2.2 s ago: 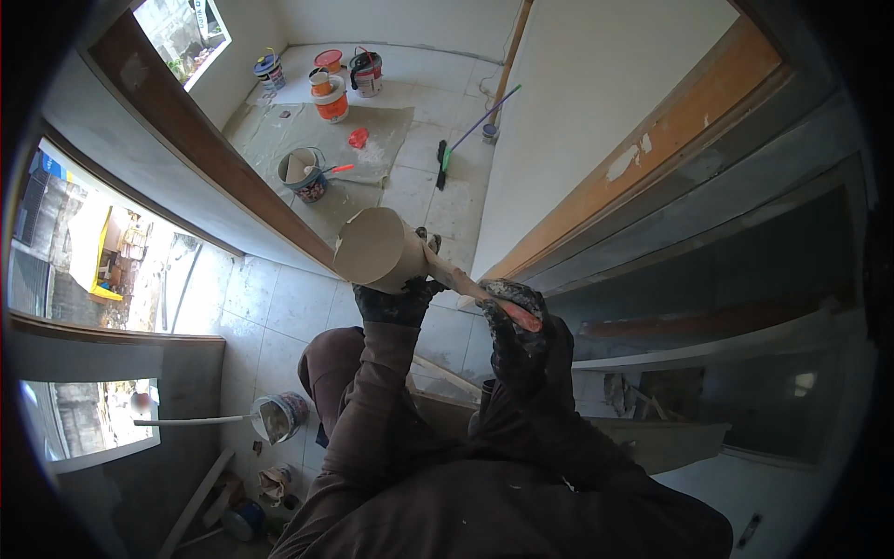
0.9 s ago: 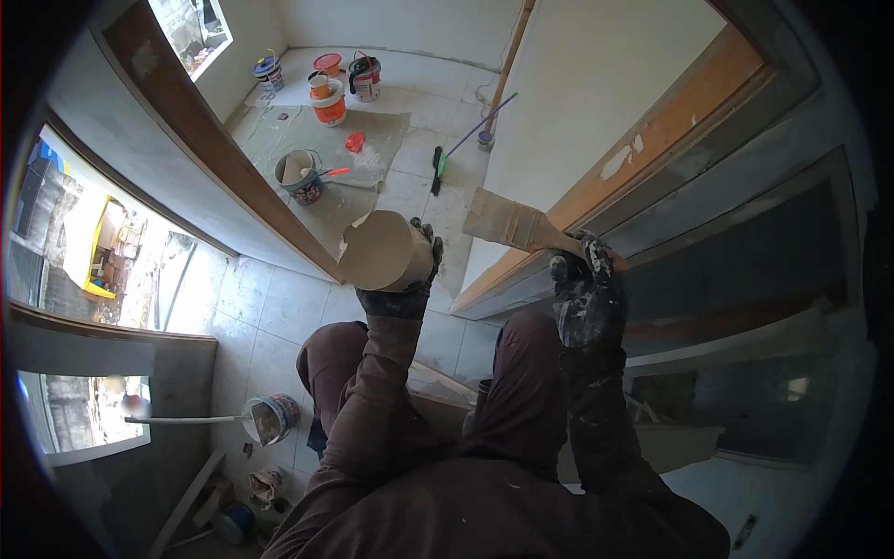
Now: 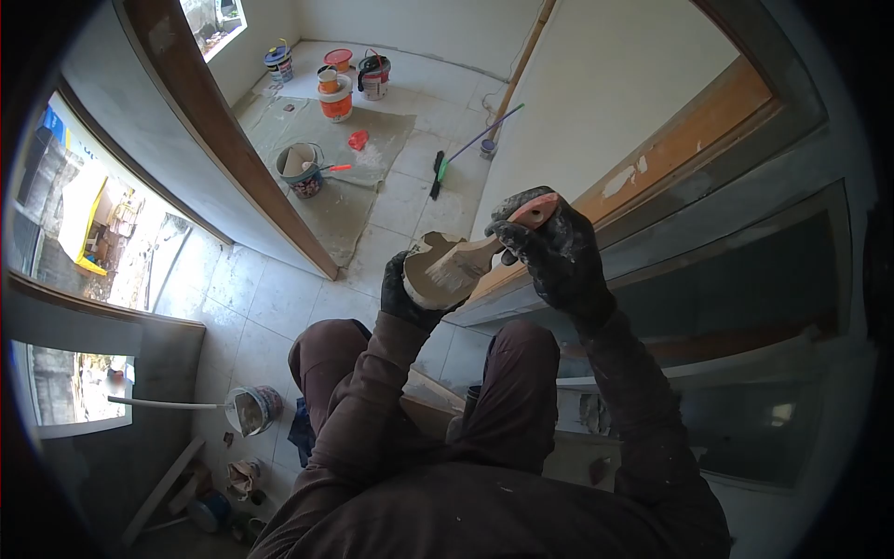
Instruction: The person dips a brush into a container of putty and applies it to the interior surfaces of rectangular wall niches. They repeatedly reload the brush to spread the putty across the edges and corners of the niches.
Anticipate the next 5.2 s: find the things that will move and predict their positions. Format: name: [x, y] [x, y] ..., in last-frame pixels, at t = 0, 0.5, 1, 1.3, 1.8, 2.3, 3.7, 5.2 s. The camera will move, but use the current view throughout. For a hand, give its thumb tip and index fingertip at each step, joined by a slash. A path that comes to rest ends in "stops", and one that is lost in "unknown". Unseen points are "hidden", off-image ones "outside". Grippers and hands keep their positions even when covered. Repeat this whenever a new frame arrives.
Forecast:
round putty container: [437, 273] [433, 269] [423, 254] [429, 257] [444, 260] [453, 252] stops
wooden-handled paintbrush: [483, 252] [490, 255] [521, 268] [526, 250] hidden hidden hidden hidden
left hand: [472, 282]/[457, 250] [413, 258]/[439, 239] [387, 249]/[420, 235] [395, 253]/[430, 236] [408, 255]/[443, 241] [414, 244]/[447, 232] stops
right hand: [505, 231]/[509, 223] [543, 247]/[538, 240] [583, 274]/[574, 268] [598, 275]/[579, 256] unknown

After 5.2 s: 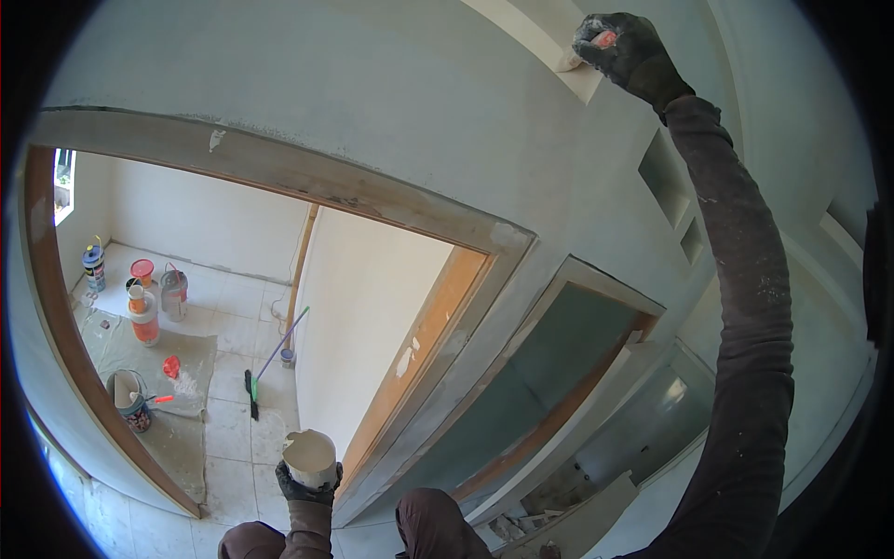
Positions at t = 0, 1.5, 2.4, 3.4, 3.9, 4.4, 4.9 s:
wooden-handled paintbrush: [587, 49] [643, 62] outside [525, 16] [550, 11] [602, 61] outside
right hand: [581, 37]/[592, 28] [638, 57]/[651, 34] [520, 13]/[520, 0] [516, 20]/[525, 15] [548, 16]/[553, 7] [618, 76]/[604, 52] outside

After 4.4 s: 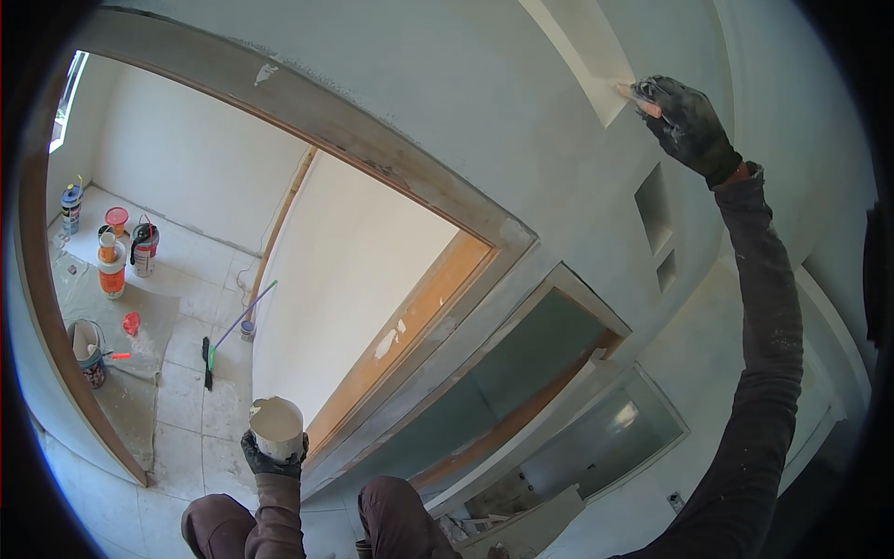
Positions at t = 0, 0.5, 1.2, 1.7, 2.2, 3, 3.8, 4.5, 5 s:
round putty container: [277, 428] [278, 429] [274, 428] [273, 433] [270, 431] [289, 441] [288, 442] [276, 439] [250, 439]
wooden-handled paintbrush: [636, 98] [643, 26] [602, 246] [321, 421] [331, 414] [317, 421] [314, 415] [308, 430] [295, 405]
left hand: [245, 428]/[266, 414] [244, 429]/[265, 414] [240, 426]/[260, 410] [241, 429]/[261, 413] [236, 426]/[254, 411] [259, 426]/[282, 416] [293, 441]/[290, 427] [313, 446]/[290, 421] [262, 439]/[245, 414]
right hand: [644, 113]/[640, 92] [660, 39]/outside [634, 286]/[642, 259] [367, 420]/[365, 413] [366, 426]/[367, 412] [326, 422]/[314, 412] [325, 390]/[320, 388] [351, 418]/[339, 419] [343, 414]/[324, 414]

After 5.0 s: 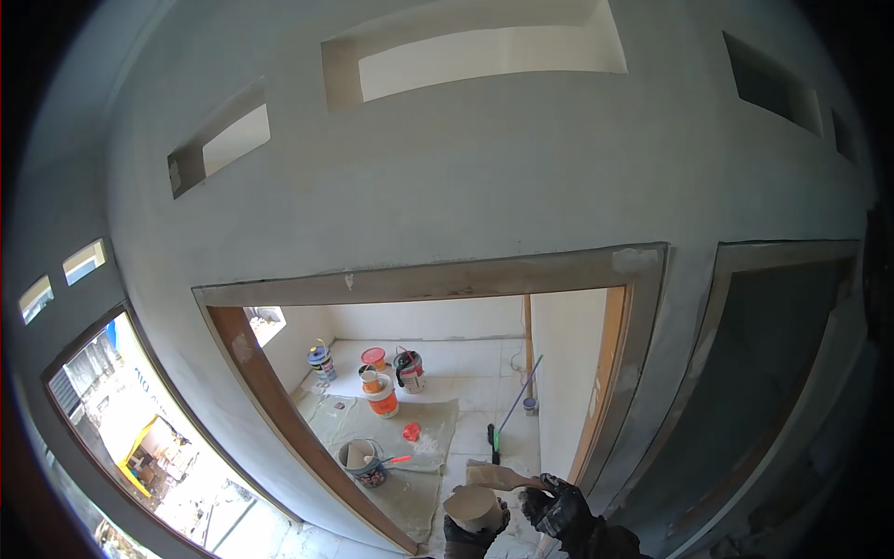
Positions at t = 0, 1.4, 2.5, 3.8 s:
round putty container: [474, 507] [476, 508] [464, 508] [490, 500]
wooden-handled paintbrush: [506, 478] [514, 46] [388, 74] [423, 50]
left hand: [481, 507]/[474, 488] [458, 509]/[470, 495] [442, 506]/[460, 494] [464, 502]/[490, 486]
right hand: [552, 479]/[534, 482] [481, 59]/[518, 53] [416, 106]/[415, 83] [468, 55]/[454, 39]

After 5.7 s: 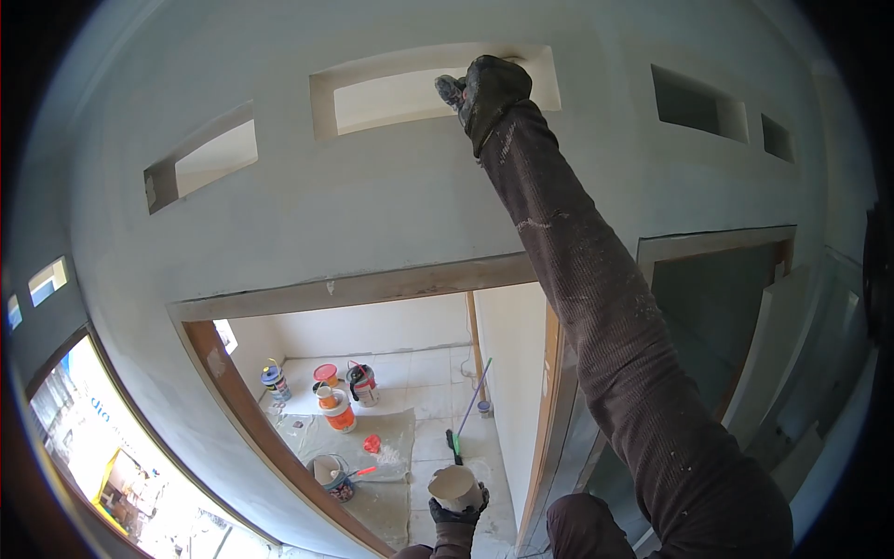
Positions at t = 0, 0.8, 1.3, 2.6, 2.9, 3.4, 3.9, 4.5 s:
wooden-handled paintbrush: [489, 70] [400, 86] [408, 95] [467, 85] [516, 94] [385, 94] [382, 92] [430, 77]
right hand: [451, 86]/[469, 104] [407, 88]/[410, 102] [428, 75]/[438, 89] [475, 83]/[482, 100] [518, 93]/[509, 103] [403, 127]/[405, 117] [423, 92]/[410, 76] [460, 88]/[464, 78]

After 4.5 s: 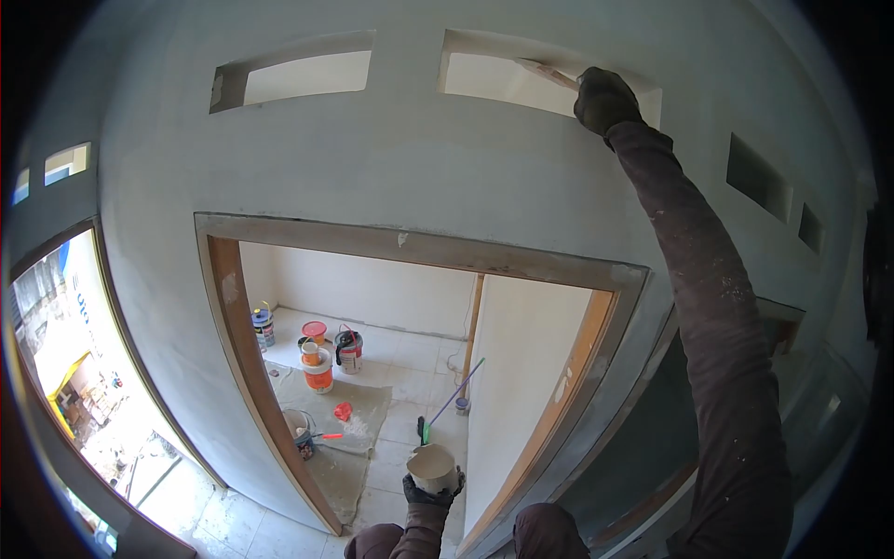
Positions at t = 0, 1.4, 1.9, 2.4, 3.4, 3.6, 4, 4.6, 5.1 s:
wooden-handled paintbrush: [553, 75] [560, 81] [590, 76] [497, 61] [608, 95] [602, 91] [568, 72] [594, 84] [566, 81]
left hand: [406, 473]/[429, 457] [411, 473]/[438, 458] [413, 471]/[438, 456] [423, 468]/[442, 454] [428, 477]/[442, 461] [411, 473]/[431, 460] [407, 473]/[428, 462] [430, 484]/[437, 466] [421, 478]/[437, 462]
right hand: [578, 96]/[582, 88] [602, 116]/[597, 91] [614, 111]/[611, 90] [529, 91]/[531, 84] [540, 85]/[544, 86] [548, 117]/[550, 110] [512, 88]/[515, 91] [587, 104]/[574, 102] [560, 117]/[562, 108]

